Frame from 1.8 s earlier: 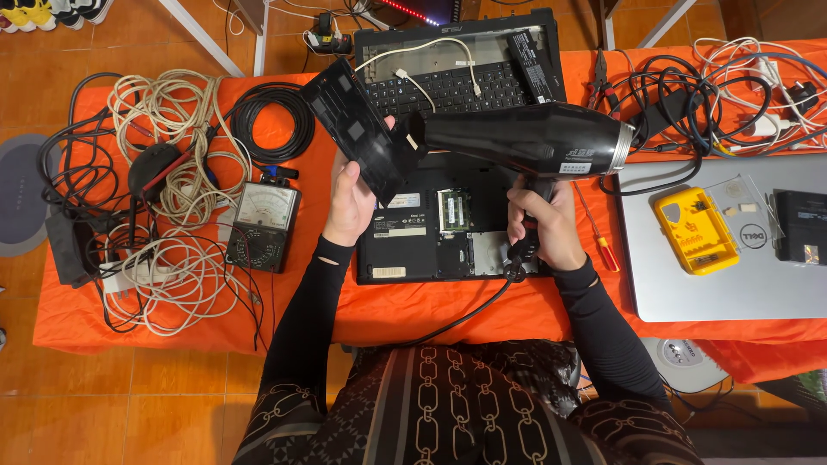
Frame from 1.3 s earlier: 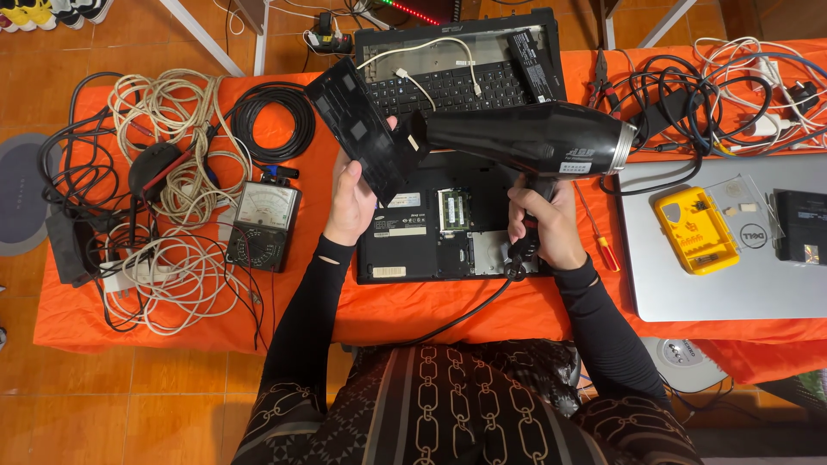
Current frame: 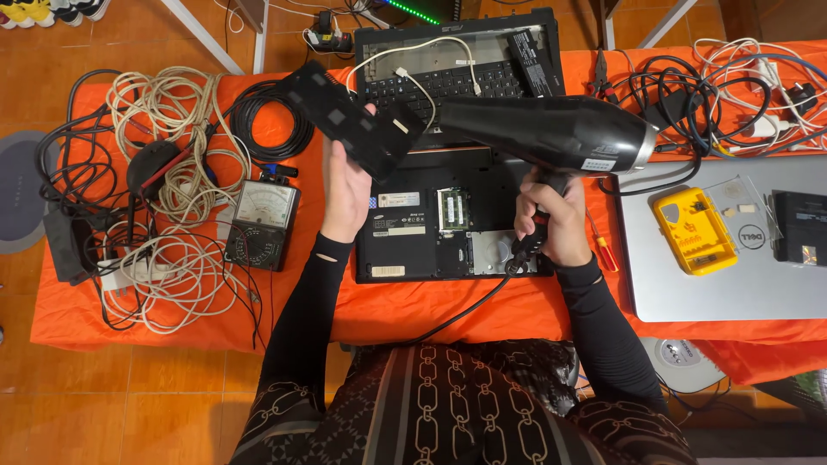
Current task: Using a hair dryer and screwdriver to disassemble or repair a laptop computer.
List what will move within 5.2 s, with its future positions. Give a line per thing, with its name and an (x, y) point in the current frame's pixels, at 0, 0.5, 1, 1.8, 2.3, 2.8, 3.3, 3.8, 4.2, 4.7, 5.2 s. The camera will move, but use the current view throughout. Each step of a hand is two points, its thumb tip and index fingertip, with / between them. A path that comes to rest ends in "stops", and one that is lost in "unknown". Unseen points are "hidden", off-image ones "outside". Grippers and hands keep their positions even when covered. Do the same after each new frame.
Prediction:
black hair dryer: (562, 133) (541, 138) (522, 149) (594, 127) (597, 125) (568, 110) (435, 64) (289, 67) (275, 86) (268, 91) (268, 91)
black plastic laptop cover panel: (351, 119) (358, 114) (353, 111) (364, 106) (453, 86) (481, 78) stops
left hand: (336, 144)/(347, 107) (332, 136)/(345, 108) (341, 140)/(336, 108) (357, 136)/(352, 117) (432, 90)/(433, 83) (393, 118)/(395, 99) (223, 151)/(221, 135) (235, 146)/(239, 136) (243, 138)/(248, 129) (319, 126)/(326, 117) (380, 138)/(385, 130)
right hand: (529, 187)/(531, 181) (519, 192)/(518, 191) (502, 203)/(508, 214) (555, 170)/(557, 180) (555, 167)/(556, 168) (551, 158)/(550, 173) (437, 122)/(434, 113) (295, 99)/(303, 109) (283, 117)/(302, 105) (467, 100)/(452, 90) (512, 139)/(504, 131)

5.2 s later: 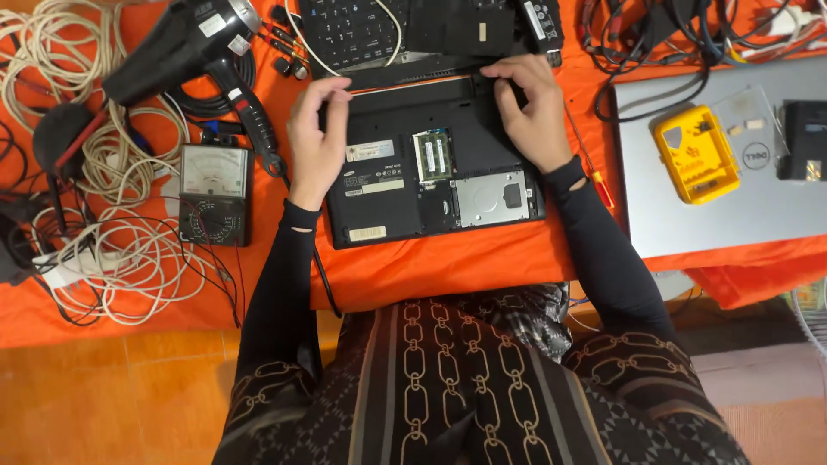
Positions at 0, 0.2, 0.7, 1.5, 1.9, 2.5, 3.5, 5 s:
left hand: (339, 94)/(344, 83) (337, 91)/(338, 79) (337, 95)/(339, 84) (338, 98)/(344, 90) (341, 99)/(346, 91) (340, 101)/(334, 76) (340, 111)/(337, 75) (431, 180)/(425, 118)
right hand: (499, 82)/(488, 73) (503, 83)/(489, 73) (504, 93)/(492, 80) (503, 95)/(491, 83) (503, 95)/(492, 83) (503, 95)/(492, 84) (502, 93)/(492, 81) (551, 67)/(545, 59)

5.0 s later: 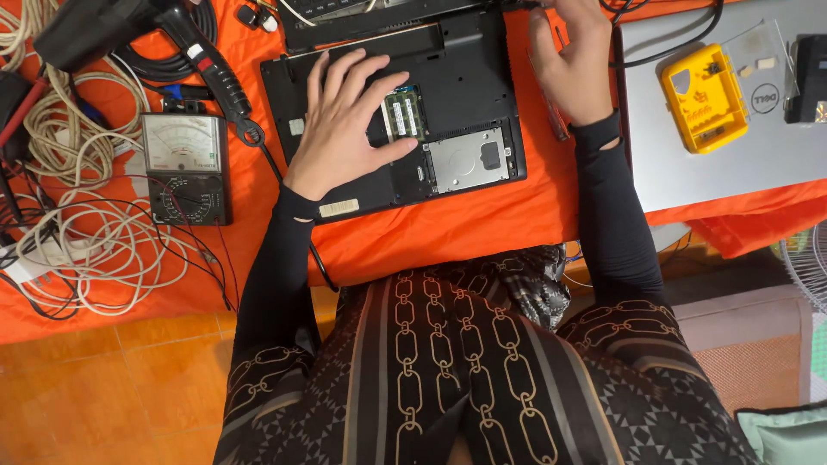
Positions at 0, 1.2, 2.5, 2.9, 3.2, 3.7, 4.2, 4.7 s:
black hair dryer: (123, 15) outside (661, 185) (644, 211) (624, 220) (647, 223) (644, 234) (634, 226)
black Samsung laptop with exposed underside: (401, 119) (407, 142) stops
left hand: (411, 146)/(402, 77) (208, 33)/(149, 34) (325, 79)/(303, 62) (261, 40)/(245, 27) (268, 36)/(259, 22) (280, 33)/(282, 24) (285, 35)/(292, 28) (297, 39)/(304, 30)
right hand: (539, 14)/(531, 5) (529, 37)/(520, 0) (598, 209)/(596, 220) (598, 227)/(606, 227) (579, 238)/(593, 228) (591, 239)/(601, 241) (590, 246)/(605, 240) (583, 240)/(596, 232)

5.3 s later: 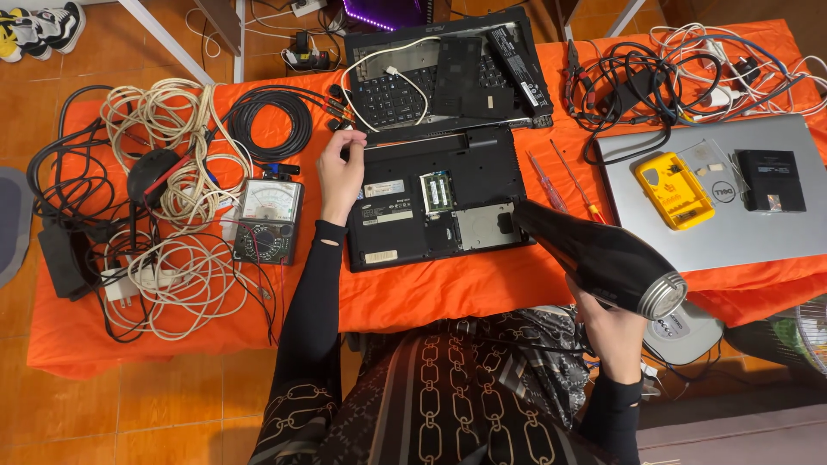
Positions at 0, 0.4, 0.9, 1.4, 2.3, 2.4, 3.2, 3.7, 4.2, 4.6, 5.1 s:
black hair dryer: (605, 258) (604, 259) (607, 258) (613, 250) (550, 268) (547, 266) (549, 267) (554, 265) (569, 259) (568, 259) (561, 258)
right hand: (571, 281)/(580, 277) (569, 281)/(577, 281) (571, 282)/(580, 283) (578, 273)/(587, 271) (533, 302)/(537, 282) (530, 298)/(532, 280) (537, 305)/(531, 290) (540, 297)/(541, 291) (541, 289)/(545, 285) (544, 291)/(548, 279) (543, 292)/(545, 277)

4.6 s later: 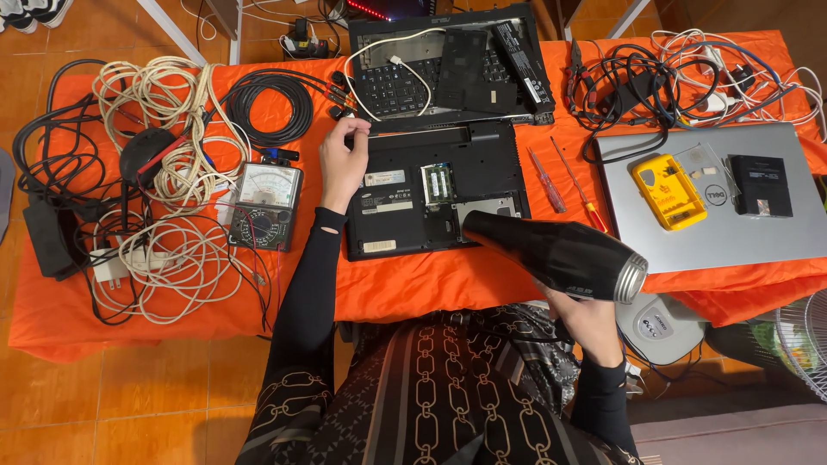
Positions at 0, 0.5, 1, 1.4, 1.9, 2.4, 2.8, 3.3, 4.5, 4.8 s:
black hair dryer: (565, 254) (558, 254) (559, 254) (552, 253) (532, 250) (528, 246) (525, 242) (515, 236) (501, 201) (505, 203)
right hand: (540, 285)/(544, 274) (539, 286)/(541, 272) (536, 282)/(538, 271) (534, 284)/(536, 277) (524, 288)/(513, 272) (513, 278)/(511, 261) (515, 278)/(513, 265) (502, 265)/(503, 246) (488, 234)/(491, 213) (490, 235)/(492, 215)

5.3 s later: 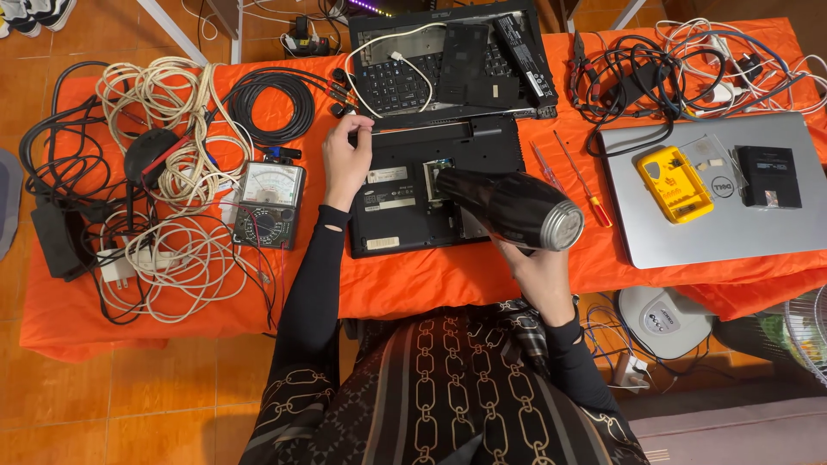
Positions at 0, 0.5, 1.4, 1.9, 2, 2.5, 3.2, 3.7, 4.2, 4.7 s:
black hair dryer: (517, 207) (525, 207) (530, 208) (533, 209) (533, 211) (535, 211) stops
right hand: (499, 238)/(499, 221) (502, 237)/(504, 229) (509, 238)/(509, 227) (509, 236)/(510, 224) (508, 239)/(509, 227) (511, 240)/(511, 230) (508, 238)/(513, 232) stops

